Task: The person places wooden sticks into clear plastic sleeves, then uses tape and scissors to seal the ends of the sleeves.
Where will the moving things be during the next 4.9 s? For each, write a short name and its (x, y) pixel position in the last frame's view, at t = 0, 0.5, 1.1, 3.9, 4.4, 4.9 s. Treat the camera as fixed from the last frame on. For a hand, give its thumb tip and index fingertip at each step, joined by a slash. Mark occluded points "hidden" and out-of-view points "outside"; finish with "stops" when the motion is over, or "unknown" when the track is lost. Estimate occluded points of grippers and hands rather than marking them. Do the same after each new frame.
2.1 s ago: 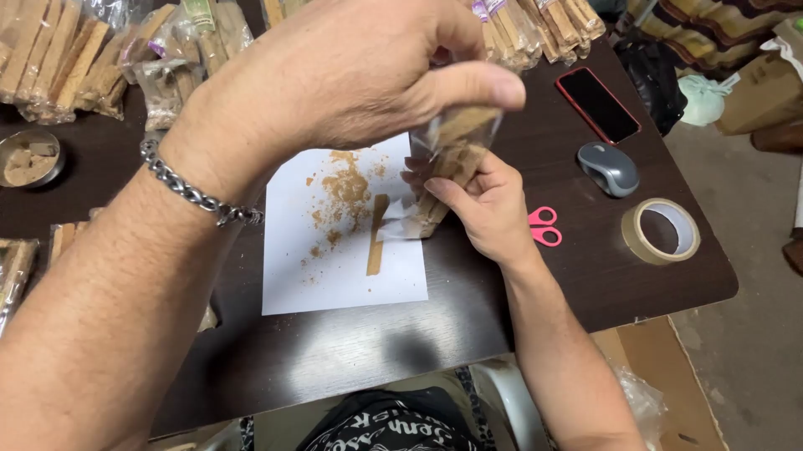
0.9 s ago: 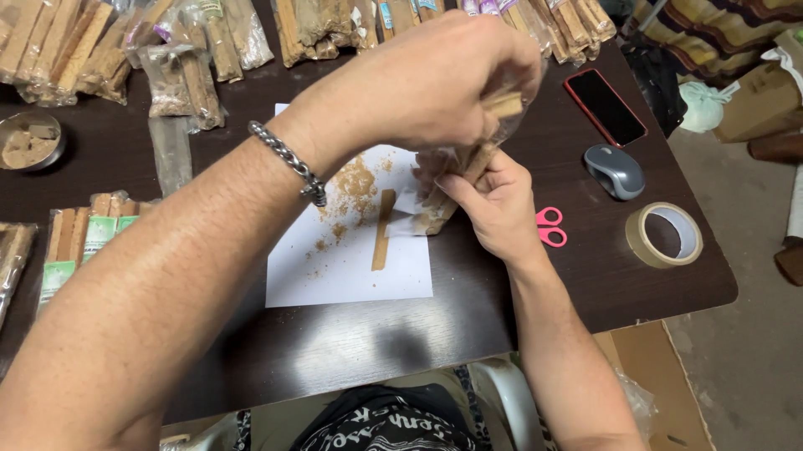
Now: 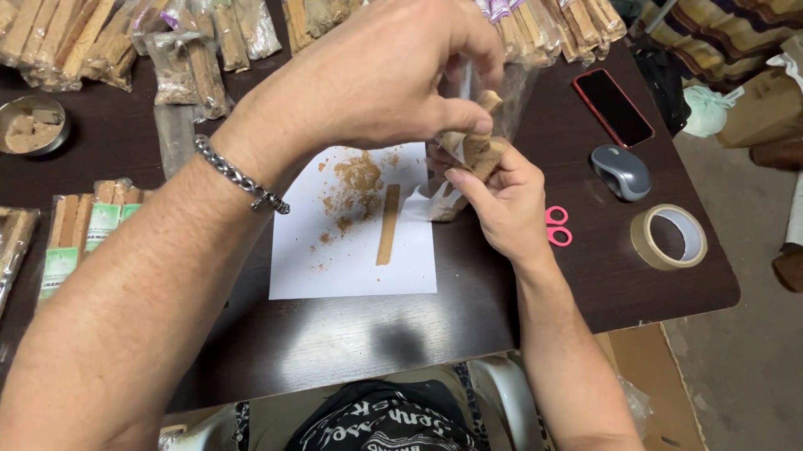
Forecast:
flat tan stick: (388, 225) (388, 225) (388, 225) (467, 77) (488, 92) (455, 114)
left hand: (485, 128)/(482, 98) (492, 120)/(473, 120) (556, 97)/(508, 86) (497, 34)/(470, 48) (494, 30)/(440, 52) (481, 53)/(480, 37)
right hand: (451, 171)/(455, 149) (456, 169)/(463, 159) (457, 170)/(485, 184) (446, 171)/(464, 184) (444, 175)/(455, 170) (448, 175)/(454, 159)

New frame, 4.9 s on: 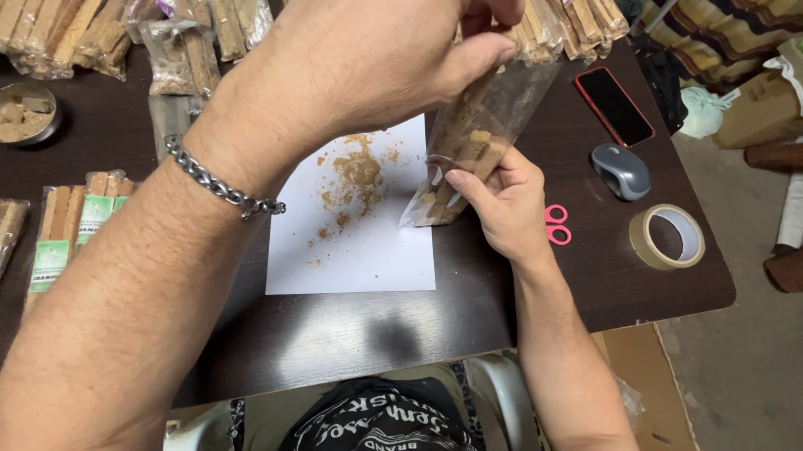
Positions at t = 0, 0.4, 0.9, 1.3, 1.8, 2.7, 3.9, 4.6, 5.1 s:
clear plastic sleeve of tan sticks: (479, 140) (477, 146) (473, 151) (471, 149) (476, 151) (491, 142) (494, 146) (437, 165) (353, 201)
flat tan stick: (464, 110) (485, 97) (464, 133) (467, 125) (476, 119) (496, 105) hidden hidden hidden
left hand: (493, 48)/(491, 32) (525, 133)/(526, 32) (498, 92)/(477, 93) (440, 90)/(443, 93) (460, 110)/(476, 82) (465, 104)/(527, 66) unknown
right hand: (452, 172)/(458, 157) (451, 171)/(456, 157) (453, 172)/(460, 158) (452, 173)/(460, 156) (455, 172)/(462, 166) (470, 165)/(491, 182) (481, 158)/(485, 127) (430, 161)/(423, 132) (373, 126)/(373, 99)

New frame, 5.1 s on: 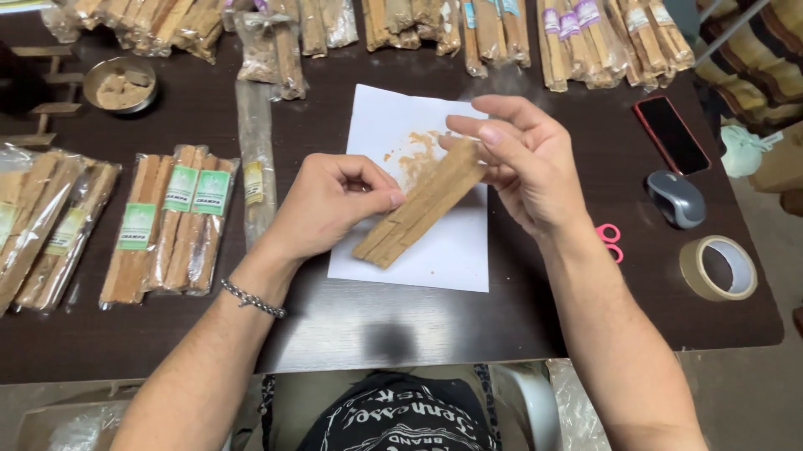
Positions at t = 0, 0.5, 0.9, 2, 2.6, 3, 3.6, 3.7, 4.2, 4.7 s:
clear plastic sleeve of tan sticks: (427, 200) (407, 246) (416, 245) (409, 258) (410, 262) (423, 262) stops
white paper sheet with crumbs: (412, 182) (412, 182) (430, 188) (435, 201) stops
roll of clear brownish tape: (719, 268) (719, 268) (719, 268) (719, 268) (719, 268) (719, 268) (719, 268) (719, 268) (730, 274) (526, 374)
left hand: (400, 202)/(396, 199) (407, 231)/(401, 230) (413, 225)/(406, 226) (397, 301)/(395, 312) (352, 413)/(346, 421) (347, 416)/(349, 392) outside/(521, 358) (514, 389)/(505, 330) (396, 363)/(400, 349) (501, 396)/(528, 355)
right hand: (480, 131)/(475, 106) (489, 212)/(489, 199) (481, 208)/(477, 190) (438, 236)/(435, 235) (437, 243)/(431, 234) (457, 230)/(453, 208) (573, 320)/(426, 330) (655, 360)/(491, 298) (702, 291)/(730, 274) (564, 389)/(544, 397)

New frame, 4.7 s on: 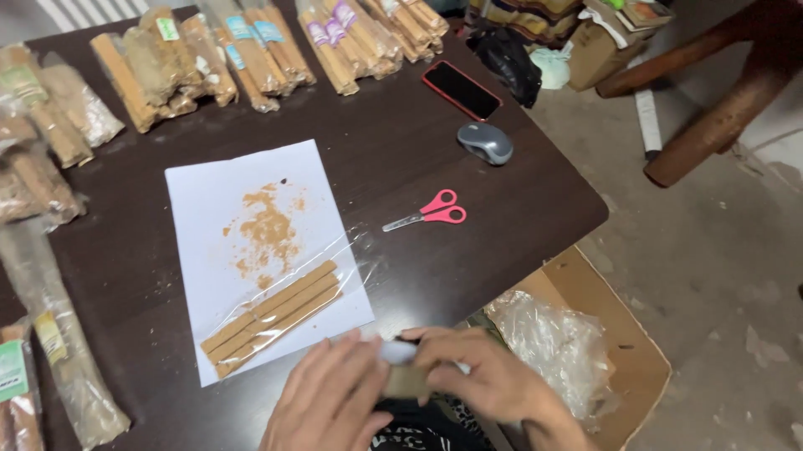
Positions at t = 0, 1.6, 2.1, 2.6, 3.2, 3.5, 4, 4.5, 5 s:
roll of clear brownish tape: (401, 370) (340, 408) (338, 430) (335, 448) outside outside (312, 425) (339, 434) (329, 436)
left hand: (389, 403)/(378, 361) (324, 412)/(342, 385) unknown
right hand: (423, 371)/(419, 384) (398, 423)/(377, 439) (380, 449)/(375, 450) outside (373, 442)/(369, 436) (371, 446)/(371, 437) (400, 352)/(368, 339) outside/(304, 389) outside/(308, 388)

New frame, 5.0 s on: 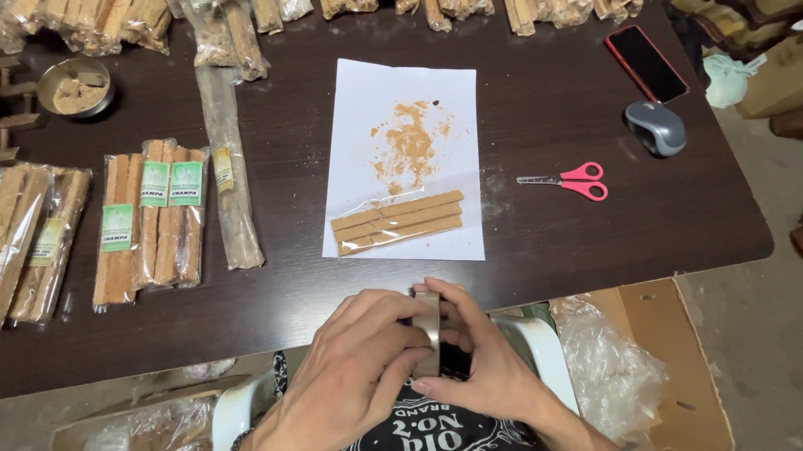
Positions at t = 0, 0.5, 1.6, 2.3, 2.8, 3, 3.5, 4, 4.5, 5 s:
roll of clear brownish tape: (425, 335) (416, 378) (412, 402) (416, 399) (415, 406) (413, 407) (403, 391) (389, 391) (380, 396) (373, 400)
pink-handled scissors: (566, 180) (566, 180) (568, 185) (500, 360) (464, 361) (462, 360) (444, 353) (419, 353) (411, 359) (403, 364)
left hand: (420, 347)/(427, 353) (394, 361)/(403, 358) (411, 304)/(396, 328) (420, 308)/(402, 328) (427, 310)/(408, 335) (422, 308)/(408, 331) (377, 315)/(373, 340) (164, 395)/(174, 381) (136, 419)/(161, 376) (138, 417)/(167, 367)
right hand: (415, 382)/(424, 285) (421, 435)/(411, 321) (590, 199)/(582, 173) (540, 391)/(508, 365) (508, 392)/(480, 367) (503, 374)/(475, 364) (421, 425)/(406, 325) (398, 419)/(377, 334) (391, 425)/(368, 339) (381, 429)/(363, 343)

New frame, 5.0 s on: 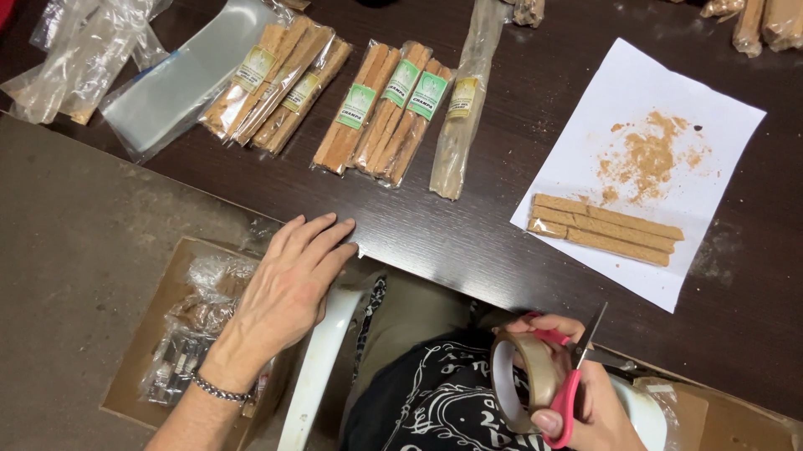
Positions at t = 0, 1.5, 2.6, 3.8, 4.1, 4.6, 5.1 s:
roll of clear brownish tape: (527, 382) (532, 376) (553, 356) (574, 412) (573, 413) (568, 411) (530, 377)
pink-handled scissors: (572, 368) (574, 371) (590, 374) (624, 403) (609, 399) (640, 414) (557, 372)
left hand: (311, 271)/(351, 246) (356, 304)/(340, 280) (552, 389)/(557, 382) (594, 324)/(588, 342) (598, 326)/(588, 341) (591, 322)/(579, 338) (462, 320)/(485, 320)
right hand: (537, 414)/(527, 324) (523, 419)/(542, 327) (543, 412)/(559, 325) outside/(650, 430) outside/(639, 430) outside/(635, 429) (526, 421)/(518, 329)

